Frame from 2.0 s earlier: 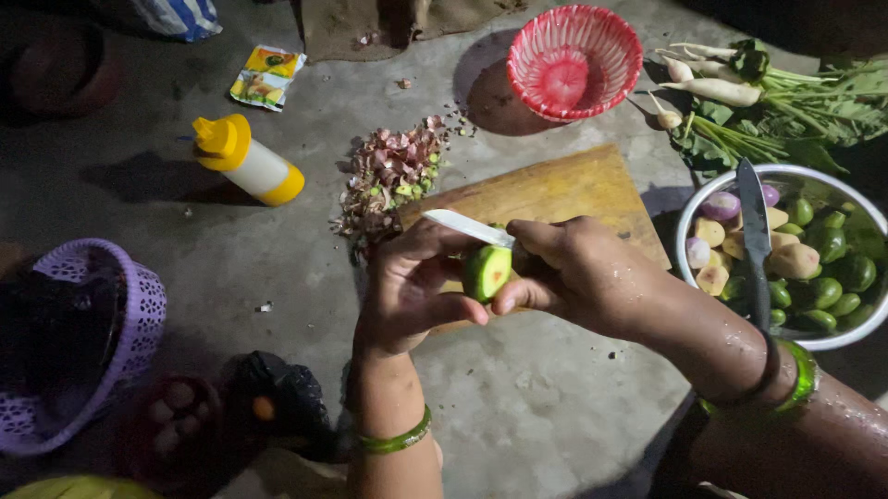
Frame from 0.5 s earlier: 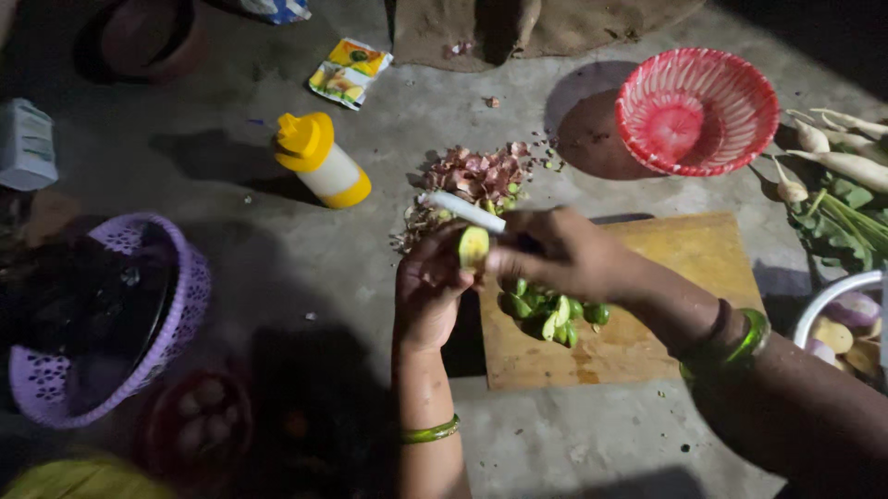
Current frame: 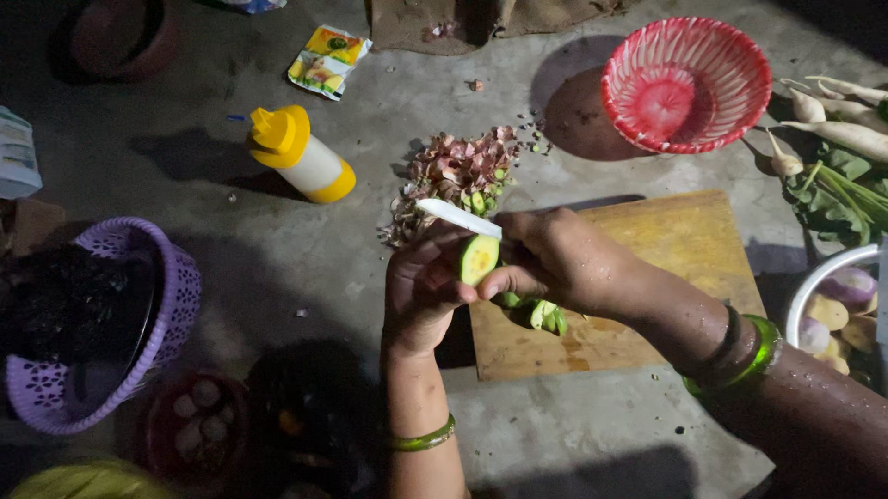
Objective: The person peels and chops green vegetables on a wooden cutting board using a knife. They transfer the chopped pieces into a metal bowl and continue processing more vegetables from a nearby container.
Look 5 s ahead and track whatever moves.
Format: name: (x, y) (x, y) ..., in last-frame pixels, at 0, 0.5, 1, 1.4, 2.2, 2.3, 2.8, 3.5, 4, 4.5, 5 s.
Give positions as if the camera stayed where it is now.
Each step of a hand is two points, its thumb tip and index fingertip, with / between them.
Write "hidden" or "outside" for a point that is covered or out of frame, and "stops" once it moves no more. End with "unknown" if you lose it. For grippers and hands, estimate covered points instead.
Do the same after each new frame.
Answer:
small paring knife: (476, 225) (457, 245) (427, 185) (417, 200) (397, 167) (399, 177) (408, 178) hidden hidden outside outside
large black kitchen knife: outside outside outside outside outside outside outside outside outside (870, 348) outside
small green gourd: (479, 259) (469, 226) (430, 207) (426, 186) (412, 167) (410, 170) (419, 182) (484, 194) (531, 203) (619, 306) (625, 307)
left hand: (469, 292)/(478, 229) (463, 256)/(448, 203) (422, 236)/(415, 188) (417, 209)/(419, 170) (399, 184)/(405, 154) (403, 183)/(405, 157) (409, 194)/(416, 168) (414, 204)/(391, 197) (560, 208)/(529, 187) (634, 327)/(618, 295) (628, 325)/(623, 301)
right hand: (486, 296)/(490, 246) (480, 264)/(500, 289) (437, 236)/(459, 213) (429, 222)/(457, 233) (416, 192)/(445, 213) (417, 194)/(442, 219) (424, 208)/(444, 207) (440, 134)/(467, 162) (757, 224)/(785, 210) (833, 401)/(875, 398) outside

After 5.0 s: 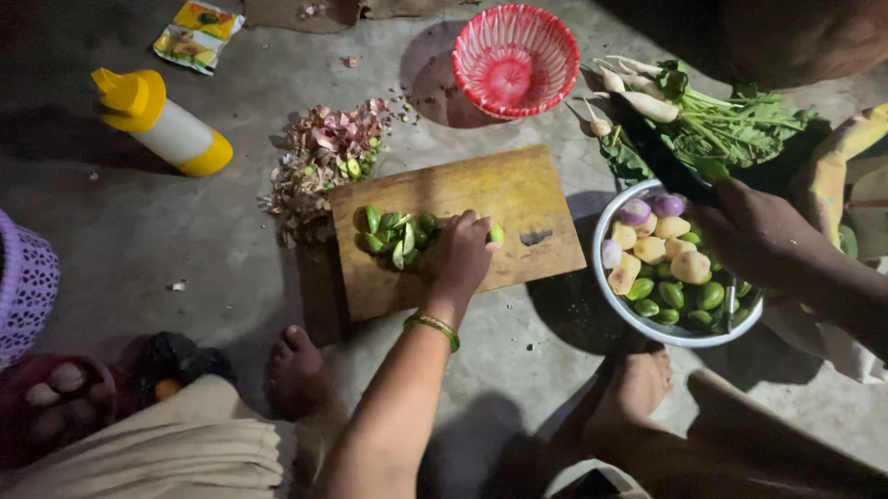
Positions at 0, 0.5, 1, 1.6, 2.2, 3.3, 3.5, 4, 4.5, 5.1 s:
large black kitchen knife: (669, 166) (501, 240) (501, 237) (495, 229) (585, 264) (518, 242) stops
small green gourd: (494, 233) (490, 234) (488, 231) (496, 230) hidden hidden hidden (434, 209) stops
small green gourd: hidden hidden hidden hidden hidden hidden hidden hidden (656, 273) (658, 237)
left hand: (497, 248)/(492, 227) (490, 241)/(487, 233) (487, 240)/(485, 232) (488, 244)/(488, 225) (509, 238)/(509, 218) (451, 241)/(459, 218) (469, 246)/(473, 215) (500, 266)/(501, 242) (457, 235)/(463, 209) (473, 233)/(458, 199)
right hand: (697, 214)/(708, 217) (518, 288)/(533, 288) (518, 289)/(533, 277) (511, 276)/(524, 274) (587, 318)/(602, 319) (637, 272)/(650, 256) (650, 292)/(674, 270) (625, 280)/(656, 260) (633, 279)/(664, 261) (622, 245)/(648, 227)

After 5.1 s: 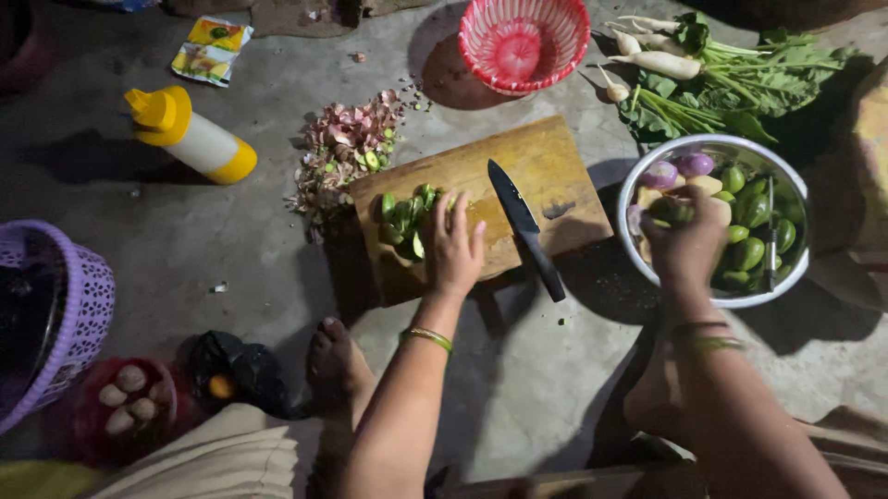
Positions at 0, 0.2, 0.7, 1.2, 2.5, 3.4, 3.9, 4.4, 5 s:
small green gourd: (672, 211) (500, 222) (498, 228) (505, 226) (505, 221) (503, 216) stops
left hand: (481, 224)/(462, 191) (488, 243)/(477, 204) (474, 248)/(468, 207) (514, 237)/(509, 210) (508, 229)/(501, 219) (505, 229)/(499, 223) (506, 228)/(496, 221) (507, 229)/(498, 218) (508, 227)/(495, 203)
right hand: (635, 223)/(661, 202) (495, 236)/(500, 208) (506, 229)/(509, 208) (543, 243)/(549, 232) (533, 272)/(546, 274) (531, 271)/(546, 270) (529, 275)/(545, 266) (534, 267)/(545, 261) (538, 281)/(548, 274)

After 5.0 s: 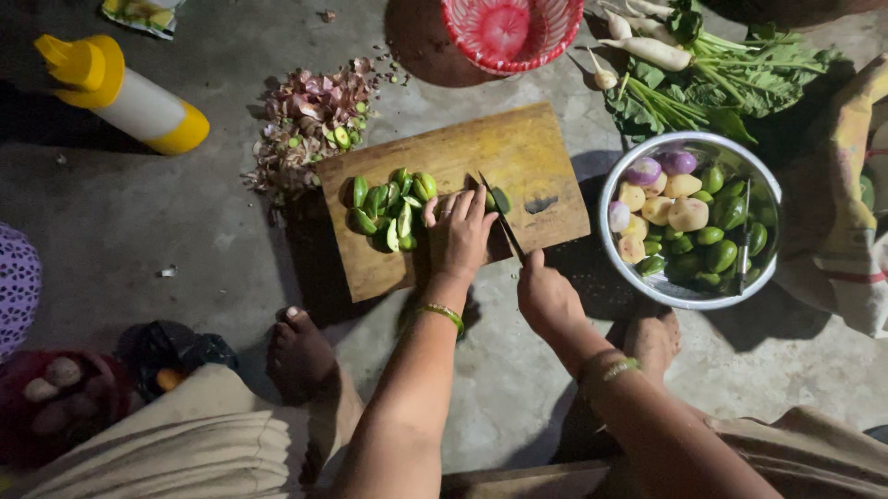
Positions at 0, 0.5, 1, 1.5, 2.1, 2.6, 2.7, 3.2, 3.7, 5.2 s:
large black kitchen knife: (506, 227) (520, 224) (494, 221) (491, 216) (525, 252) (521, 217) (519, 213) (517, 213) (514, 210) (489, 206)
small green gourd: (495, 201) (490, 204) (492, 202) (489, 198) (497, 199) (506, 201) (505, 199) (505, 200) (509, 197) (465, 185)
left hand: (496, 215)/(483, 188) (492, 216)/(482, 192) (475, 220)/(471, 198) (477, 221)/(473, 200) (488, 216)/(476, 187) (507, 212)/(504, 187) (506, 214)/(503, 187) (502, 214)/(500, 192) (503, 217)/(499, 188) (467, 214)/(455, 185)
right hand: (523, 271)/(534, 264) (523, 270)/(537, 271) (510, 266)/(524, 265) (510, 259)/(518, 254) (538, 296)/(553, 295) (525, 261)/(540, 264) (524, 258)/(539, 261) (524, 258)/(538, 260) (522, 262)/(536, 260) (502, 243)/(512, 244)

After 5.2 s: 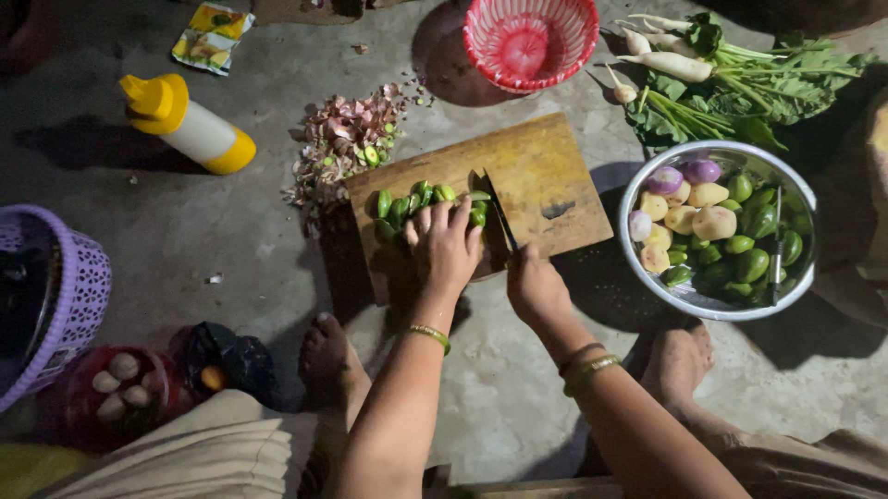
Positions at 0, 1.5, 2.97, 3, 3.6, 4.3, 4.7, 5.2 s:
large black kitchen knife: (502, 222) (513, 237) (519, 241) (520, 239) (514, 231) (519, 223) stops
small green gourd: (476, 218) (507, 229) (497, 226) (499, 225) (499, 220) stops
left hand: (479, 229)/(467, 202) (504, 238)/(498, 232) (504, 228)/(495, 217) (503, 229)/(495, 218) (496, 233)/(495, 227) stops
right hand: (515, 258)/(526, 259) (519, 286)/(532, 286) (527, 287)/(540, 287) (527, 285)/(540, 285) (519, 272)/(534, 275) (523, 265)/(537, 268) stops

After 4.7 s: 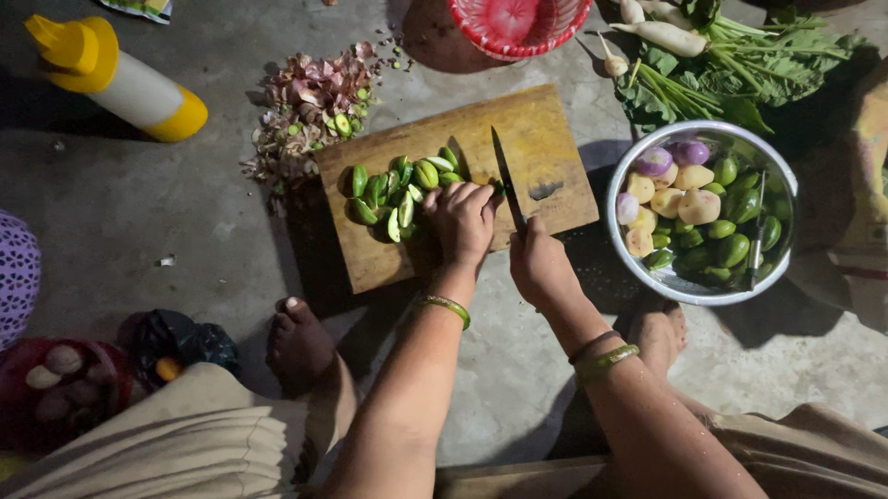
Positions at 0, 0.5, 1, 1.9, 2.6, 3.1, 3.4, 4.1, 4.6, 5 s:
large black kitchen knife: (511, 190) (510, 191) (507, 212) (499, 202) (495, 206) (491, 207) (491, 193) (547, 207) (532, 198) (530, 202)
small green gourd: (497, 189) (498, 186) (501, 187) (489, 193) (487, 196) (491, 195) (498, 191) (522, 184) stops
left hand: (490, 199)/(493, 193) (488, 197)/(491, 189) (499, 194)/(491, 179) (479, 198)/(485, 195) (476, 202)/(482, 201) (476, 202)/(482, 203) (478, 201)/(483, 197) (504, 200)/(498, 174) (515, 196)/(521, 187) (516, 202)/(518, 194)
right hand: (514, 235)/(527, 237) (513, 239)/(528, 237) (516, 262)/(529, 259) (503, 242)/(515, 250) (502, 251)/(517, 257) (497, 255)/(512, 255) (498, 237)/(511, 239) (540, 257)/(552, 262) (531, 241)/(546, 247) (527, 246)/(540, 246)

